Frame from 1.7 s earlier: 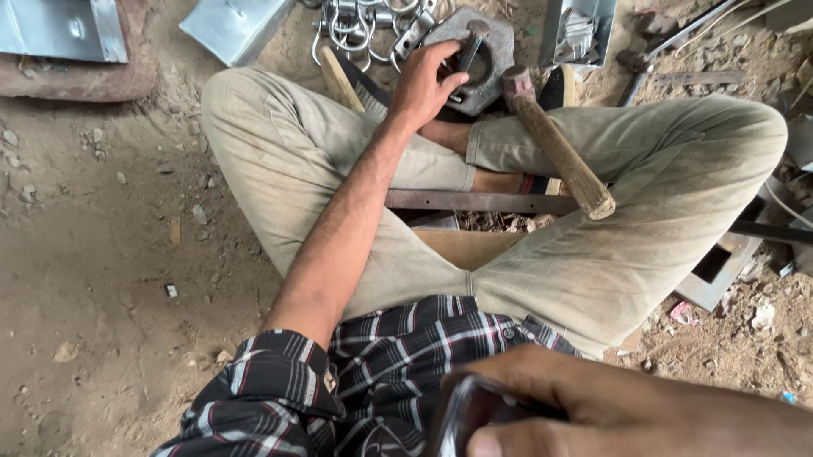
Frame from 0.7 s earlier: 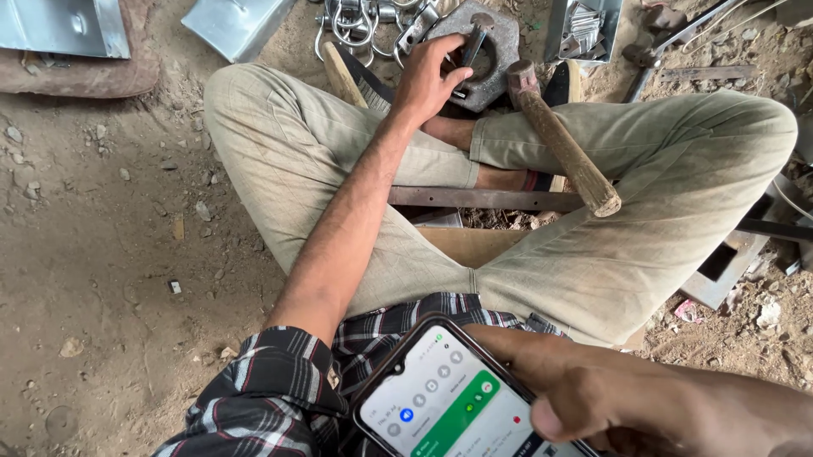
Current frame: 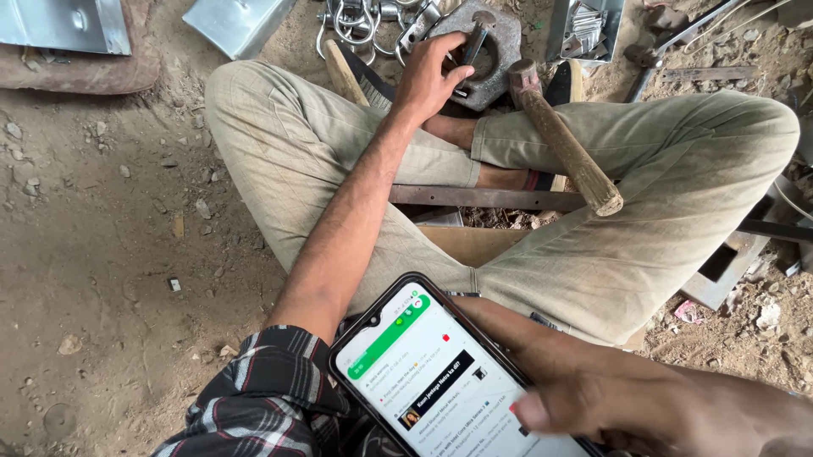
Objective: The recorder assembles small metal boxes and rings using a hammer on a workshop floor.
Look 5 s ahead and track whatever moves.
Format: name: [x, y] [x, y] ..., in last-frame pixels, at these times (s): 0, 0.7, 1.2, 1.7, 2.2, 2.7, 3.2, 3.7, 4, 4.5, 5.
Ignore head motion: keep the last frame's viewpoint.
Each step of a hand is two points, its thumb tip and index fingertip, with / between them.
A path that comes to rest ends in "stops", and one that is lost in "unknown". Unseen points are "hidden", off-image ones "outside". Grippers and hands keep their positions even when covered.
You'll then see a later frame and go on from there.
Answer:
black smartphone: [447, 391] [432, 405] [428, 424] [426, 437] hidden hidden hidden hidden hidden hidden hidden
dark steel punch: [474, 43] [469, 44] [471, 41] [471, 42] [473, 40] [473, 42] [473, 43] [480, 55] [470, 60] [429, 30] [471, 44]
left hand: [474, 70]/[465, 37] [470, 70]/[462, 38] [471, 70]/[462, 38] [472, 70]/[463, 37] [472, 67]/[463, 33] [472, 69]/[464, 37] [472, 70]/[464, 37] [482, 75]/[474, 52] [475, 79]/[466, 62] [440, 62]/[436, 45] [475, 67]/[471, 44]
right hand: [537, 398]/[495, 360] [592, 447]/[478, 388] unknown

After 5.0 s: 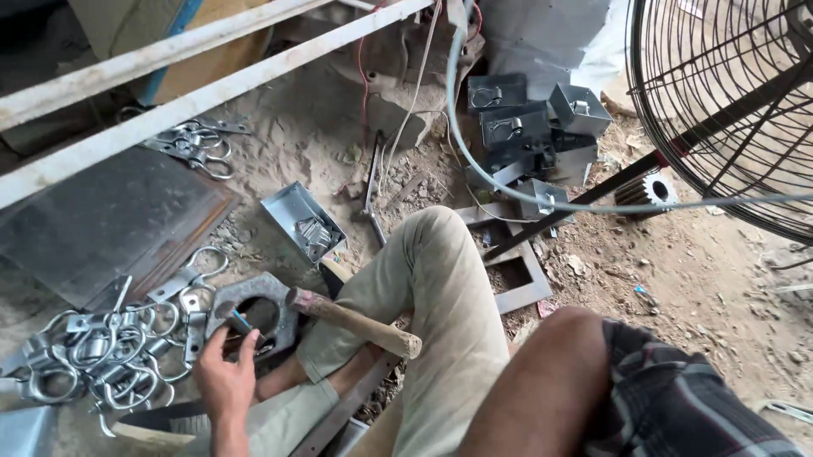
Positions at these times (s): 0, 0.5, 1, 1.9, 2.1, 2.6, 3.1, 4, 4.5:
dark steel punch: [238, 321] hidden hidden [281, 344] stops
left hand: [254, 331]/[238, 319] [266, 334]/[255, 323] [277, 358]/[255, 331] [260, 364]/[258, 359] [261, 366]/[258, 360] [262, 365]/[259, 357] [258, 368]/[252, 356] [261, 374]/[259, 364] [264, 372]/[257, 354]
right hand: [298, 455]/[273, 402] [245, 351]/[228, 300] [282, 333]/[275, 315] [272, 342]/[272, 327] [269, 340]/[272, 326] [276, 335]/[278, 319] [272, 331]/[272, 317] [280, 336]/[277, 324] [287, 331]/[285, 319]

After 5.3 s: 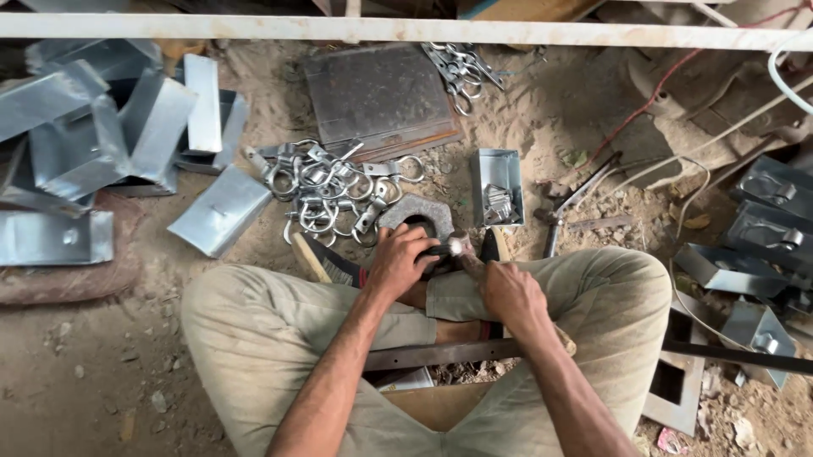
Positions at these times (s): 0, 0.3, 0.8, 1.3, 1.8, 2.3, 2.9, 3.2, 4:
dark steel punch: [441, 250] [437, 239] [426, 241] [427, 242] [430, 249] [426, 249] [424, 250] [417, 244] [408, 243]
wooden-handled hammer: [508, 294] [508, 286] [503, 286] [492, 279] [480, 291] [486, 289] [501, 286] [481, 281] [463, 274]
left hand: [440, 259]/[438, 244] [438, 253]/[436, 238] [436, 248]/[432, 232] [434, 253]/[429, 238] [435, 260]/[432, 242] [432, 261]/[430, 244] [429, 261]/[425, 245] [427, 260]/[421, 244] [427, 253]/[418, 236]
right hand: [485, 279]/[497, 278] [497, 271]/[511, 253] [488, 281]/[506, 238] [484, 283]/[498, 247] [480, 291]/[494, 253] [481, 287]/[498, 244] [482, 297]/[495, 254] [474, 286]/[485, 245] [456, 283]/[460, 237]

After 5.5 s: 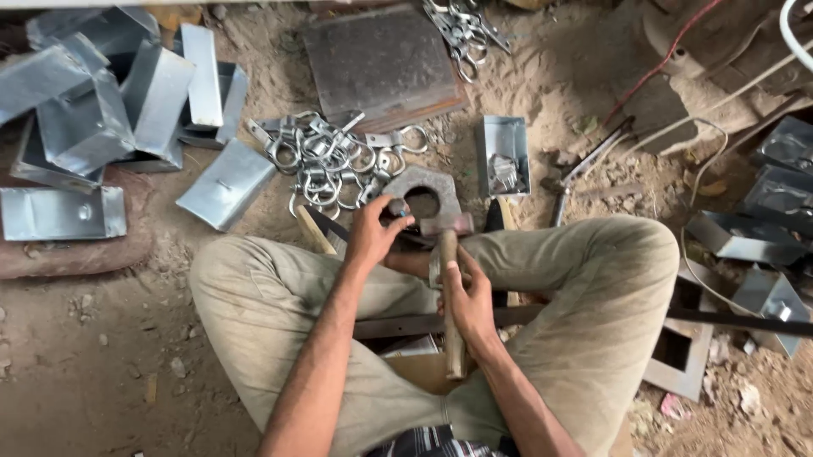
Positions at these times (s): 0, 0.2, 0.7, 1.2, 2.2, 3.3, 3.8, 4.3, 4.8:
dark steel punch: [395, 211] [399, 211] [410, 214] [372, 197] [376, 208] [372, 214] [379, 212] [378, 212] [372, 206]
wooden-handled hammer: [451, 289] [450, 292] [453, 288] [475, 274] [424, 246] [426, 250] [436, 255] [462, 250] [434, 240]
left hand: [414, 222]/[401, 208] [415, 222]/[398, 203] [425, 225]/[415, 206] [398, 203]/[386, 192] [398, 213]/[385, 199] [396, 215]/[382, 199] [397, 218]/[382, 202] [397, 218]/[382, 202] [392, 214]/[373, 201]
right hand: [450, 266]/[461, 246] [448, 271]/[464, 247] [448, 269]/[462, 248] [476, 264]/[497, 230] [417, 253]/[434, 233] [415, 251]/[432, 248] [418, 258]/[438, 242] [432, 254]/[450, 236] [419, 246]/[435, 246]

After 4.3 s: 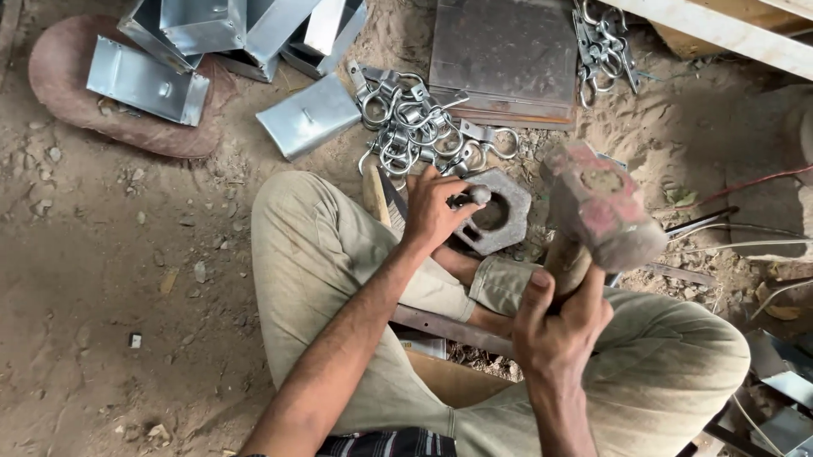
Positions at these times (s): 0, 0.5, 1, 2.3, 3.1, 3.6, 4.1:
dark steel punch: [466, 197] [462, 189] [425, 148] hidden hidden hidden hidden
wooden-handled hammer: [567, 273] [531, 249] [558, 304] [547, 299] [500, 233] [505, 259] [513, 278]
left hand: [482, 210]/[474, 189] [479, 205]/[464, 184] [434, 161]/[423, 131] [454, 181]/[455, 168] [427, 159]/[437, 162] [454, 186]/[449, 179] [459, 176]/[459, 170]
right hand: [537, 264]/[553, 253] [518, 250]/[524, 254] [532, 282]/[550, 279] [532, 272]/[536, 278] [486, 233]/[504, 227] [494, 239]/[511, 237] [509, 255]/[523, 255]

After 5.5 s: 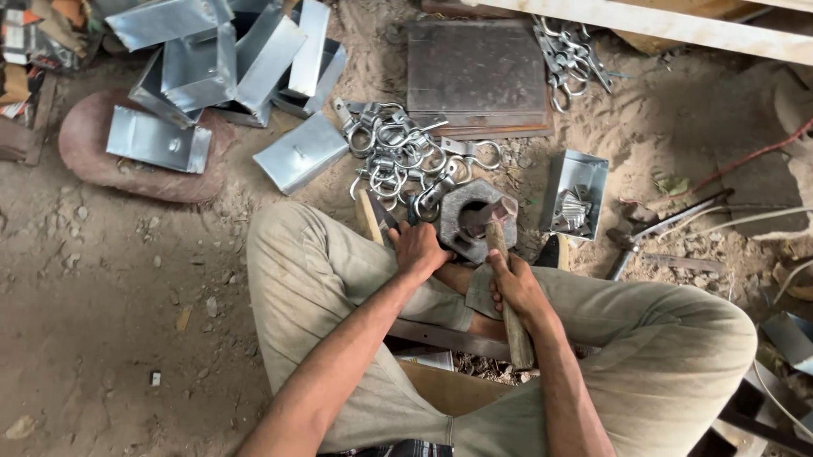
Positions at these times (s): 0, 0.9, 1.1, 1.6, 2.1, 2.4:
small metal plate with a hole: hidden hidden [441, 246] [447, 228] [453, 209] [452, 214]
left hand: [453, 254]/[433, 244] [443, 244]/[437, 247] [442, 241]/[430, 241] [446, 218]/[449, 215] [448, 225]/[449, 221] [415, 201]/[416, 198]
right hand: [492, 252]/[489, 264] [497, 249]/[492, 261] [498, 254]/[494, 263] [494, 258]/[492, 267] [491, 253]/[495, 266] [490, 256]/[509, 251]

